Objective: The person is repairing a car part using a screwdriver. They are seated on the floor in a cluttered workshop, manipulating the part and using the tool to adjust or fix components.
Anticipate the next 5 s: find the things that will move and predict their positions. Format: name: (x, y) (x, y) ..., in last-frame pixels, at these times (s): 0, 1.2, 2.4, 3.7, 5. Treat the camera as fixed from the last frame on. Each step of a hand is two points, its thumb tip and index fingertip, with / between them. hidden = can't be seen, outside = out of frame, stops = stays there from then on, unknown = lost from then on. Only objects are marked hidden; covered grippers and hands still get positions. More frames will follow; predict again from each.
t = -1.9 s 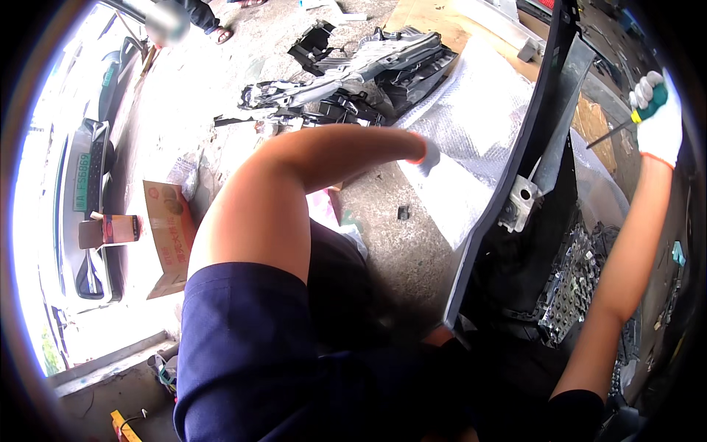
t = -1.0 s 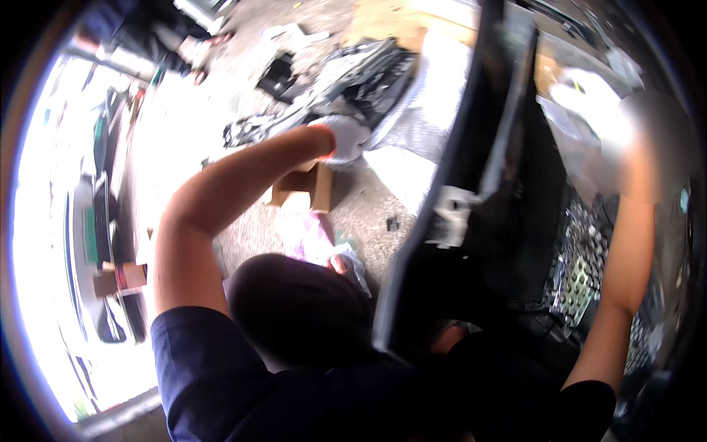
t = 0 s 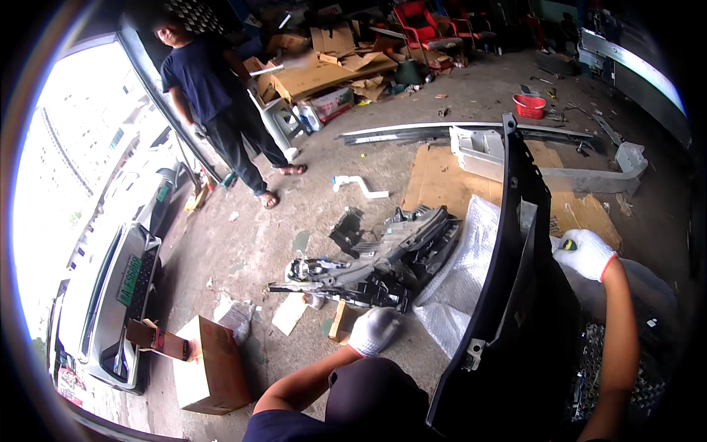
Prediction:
green and yellow screwdriver: (569, 245) (555, 211) (533, 216) (527, 220) (521, 224)
black car bumper with grille: (530, 348) (517, 359) (511, 366) stops
small metal bracket: hidden (486, 171) (467, 184) (464, 180) (463, 174)
left hand: (397, 320)/(394, 311) (509, 217)/(463, 179) (504, 217)/(498, 203) (502, 216)/(498, 205) (500, 186)/(509, 194)
right hand: (558, 257)/(565, 250) (528, 172)/(527, 167) (501, 187)/(501, 176) (502, 181)/(499, 177) (494, 181)/(494, 177)

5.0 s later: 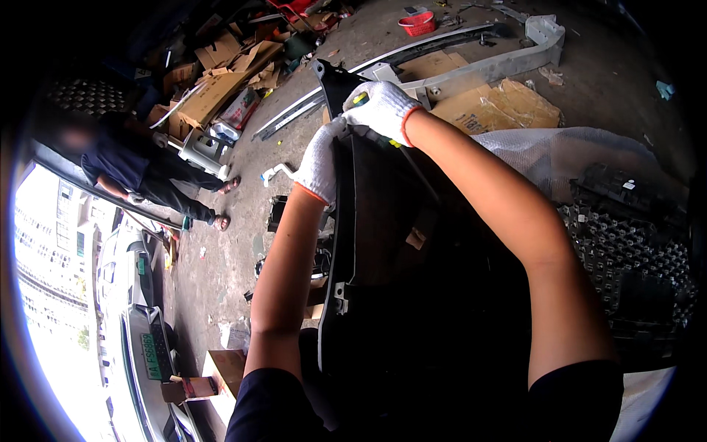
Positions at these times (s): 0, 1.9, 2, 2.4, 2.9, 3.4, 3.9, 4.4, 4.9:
green and yellow screwdriver: (395, 143) (409, 145) (412, 144) (395, 141) (399, 142) (402, 143) (421, 150) stops
small metal bracket: (342, 120) (354, 118) (357, 116) (340, 119) (345, 122) (348, 115) (355, 119) (355, 122) (352, 116)
left hand: (344, 121)/(362, 122) (368, 128)/(350, 121) (370, 128)/(350, 119) (377, 181)/(339, 146) (364, 278)/(338, 192) (376, 243)/(334, 163) (377, 143)/(363, 125) (375, 142)/(365, 129) (372, 143)/(360, 132)
right hand: (343, 119)/(346, 113) (360, 117)/(349, 112) (360, 117)/(349, 112) (343, 113)/(342, 123) (348, 114)/(343, 119) (353, 113)/(345, 109) (364, 119)/(362, 107) (360, 118)/(360, 108) (358, 122)/(358, 111)

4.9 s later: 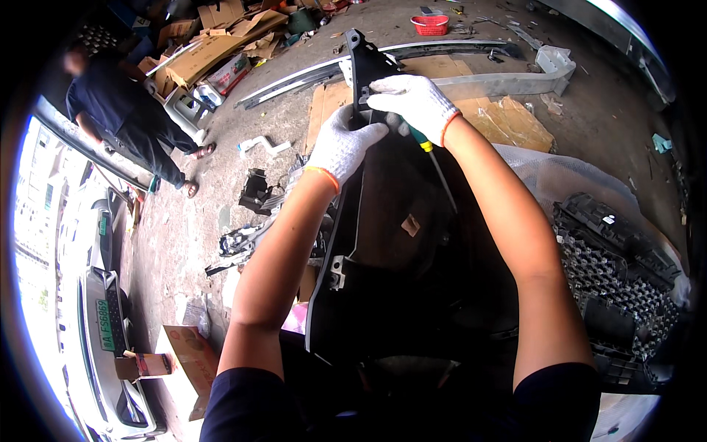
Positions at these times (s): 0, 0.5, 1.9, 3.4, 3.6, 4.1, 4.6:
green and yellow screwdriver: (425, 145) (428, 143) (423, 153) (417, 147) (435, 132) (428, 133) (413, 148)
small metal bracket: (365, 96) (367, 100) (366, 94) (380, 99) (405, 67) (402, 66) (371, 98)
left hand: (381, 128)/(367, 114) (386, 130)/(371, 112) (378, 101)/(351, 114) (395, 130)/(364, 102) (390, 124)/(355, 83) (383, 122)/(381, 67) (391, 128)/(380, 116)
right hand: (371, 103)/(371, 93) (376, 102)/(370, 86) (381, 90)/(370, 92) (390, 88)/(380, 85) (425, 65)/(409, 55) (418, 67)/(405, 53) (379, 97)/(378, 91)

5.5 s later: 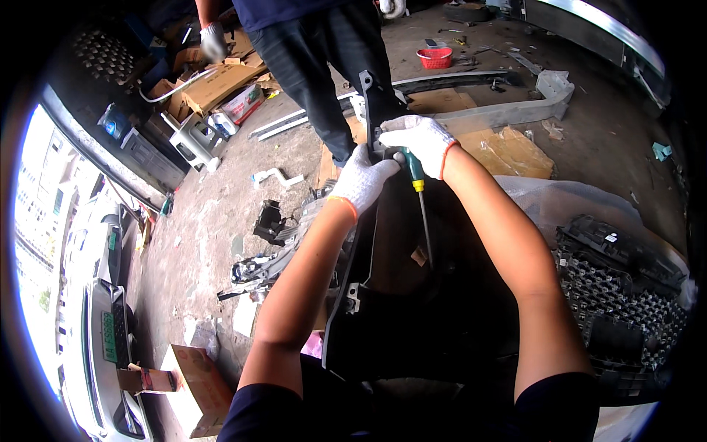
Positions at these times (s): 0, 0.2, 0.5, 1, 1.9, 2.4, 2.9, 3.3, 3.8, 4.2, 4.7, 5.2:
green and yellow screwdriver: (419, 185) (426, 186) (425, 183) (424, 185) (426, 183) (424, 185) (424, 185) (422, 189) (422, 189) (422, 187) (457, 174) (441, 190)
black car bumper with grille: (455, 304) (453, 303) (455, 304) (457, 303) (457, 299) (455, 302) (456, 302) (458, 301) (459, 301) (455, 302) (466, 314) (456, 298)
small metal bracket: (378, 141) (377, 141) (378, 140) (376, 138) (378, 137) hidden hidden hidden hidden hidden (413, 125) (400, 130)
left hand: (396, 163)/(386, 153) (393, 163)/(382, 154) (397, 162)/(385, 155) (395, 152)/(374, 154) (400, 151)/(372, 154) (375, 159)/(375, 99) (373, 158)/(376, 124) (372, 159)/(376, 129) (373, 159)/(378, 130) (373, 159)/(372, 129) (344, 285)/(344, 278) (363, 311)/(364, 311)
right hand: (384, 136)/(380, 129) (390, 140)/(382, 132) (386, 141)/(381, 130) (384, 141)/(381, 131) (387, 139)/(384, 129) (383, 139)/(379, 131) (384, 140)/(380, 132) (380, 144)/(378, 135) (381, 143)/(380, 136) (379, 138)/(378, 140) (418, 115)/(414, 117) (408, 128)/(407, 128)

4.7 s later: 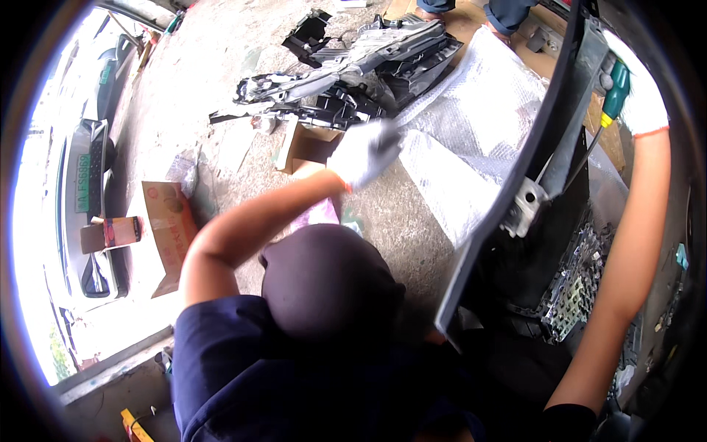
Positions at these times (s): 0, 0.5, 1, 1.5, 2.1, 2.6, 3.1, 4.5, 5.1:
green and yellow screwdriver: (606, 119) (600, 126) (587, 115) (589, 120) (577, 113) (575, 112) (574, 111) (568, 107) (567, 104)
black car bumper with grille: (530, 260) (556, 251) (552, 247) (551, 256) (546, 249) (546, 247) (544, 244) (536, 243) (534, 243)
small metal bracket: (593, 39) (591, 32) (572, 21) (577, 25) (562, 18) hidden hidden hidden hidden
left hand: (400, 143)/(403, 135) (388, 177)/(388, 176) (375, 184)/(379, 179) (384, 173)/(386, 171) outside (549, 0)/outside (555, 3)/outside (550, 1)/outside (550, 2)/outside
right hand: (609, 38)/(598, 33) (607, 43)/(594, 38) (591, 33)/(578, 29) (589, 33)/(579, 32) (573, 23)/(565, 26) (570, 22)/(561, 23) (569, 22)/(560, 21) (559, 17)/(550, 16) (559, 17)/(550, 14)

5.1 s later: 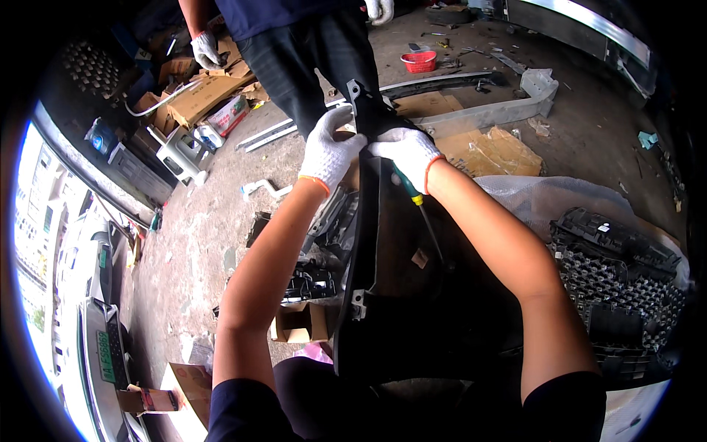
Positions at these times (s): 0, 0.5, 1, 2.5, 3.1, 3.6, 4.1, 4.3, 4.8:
green and yellow screwdriver: (416, 199) (414, 198) (420, 192) (506, 234) (508, 243) (509, 251) (509, 252) (506, 235) (426, 189)
left hand: (363, 140)/(352, 113) (390, 162)/(375, 145) (385, 149)/(366, 153) (365, 147)/(350, 150) (378, 147)/(357, 146) (389, 146)/(352, 123) (393, 155)/(369, 123) (393, 164)/(374, 124) (393, 166)/(374, 122)
right hand: (372, 147)/(371, 146) (373, 146)/(373, 147) (376, 140)/(376, 145) (479, 241)/(476, 230) (475, 235)/(478, 229) (476, 241)/(477, 231) (476, 242)/(482, 237) (468, 222)/(472, 217) (385, 142)/(387, 133)

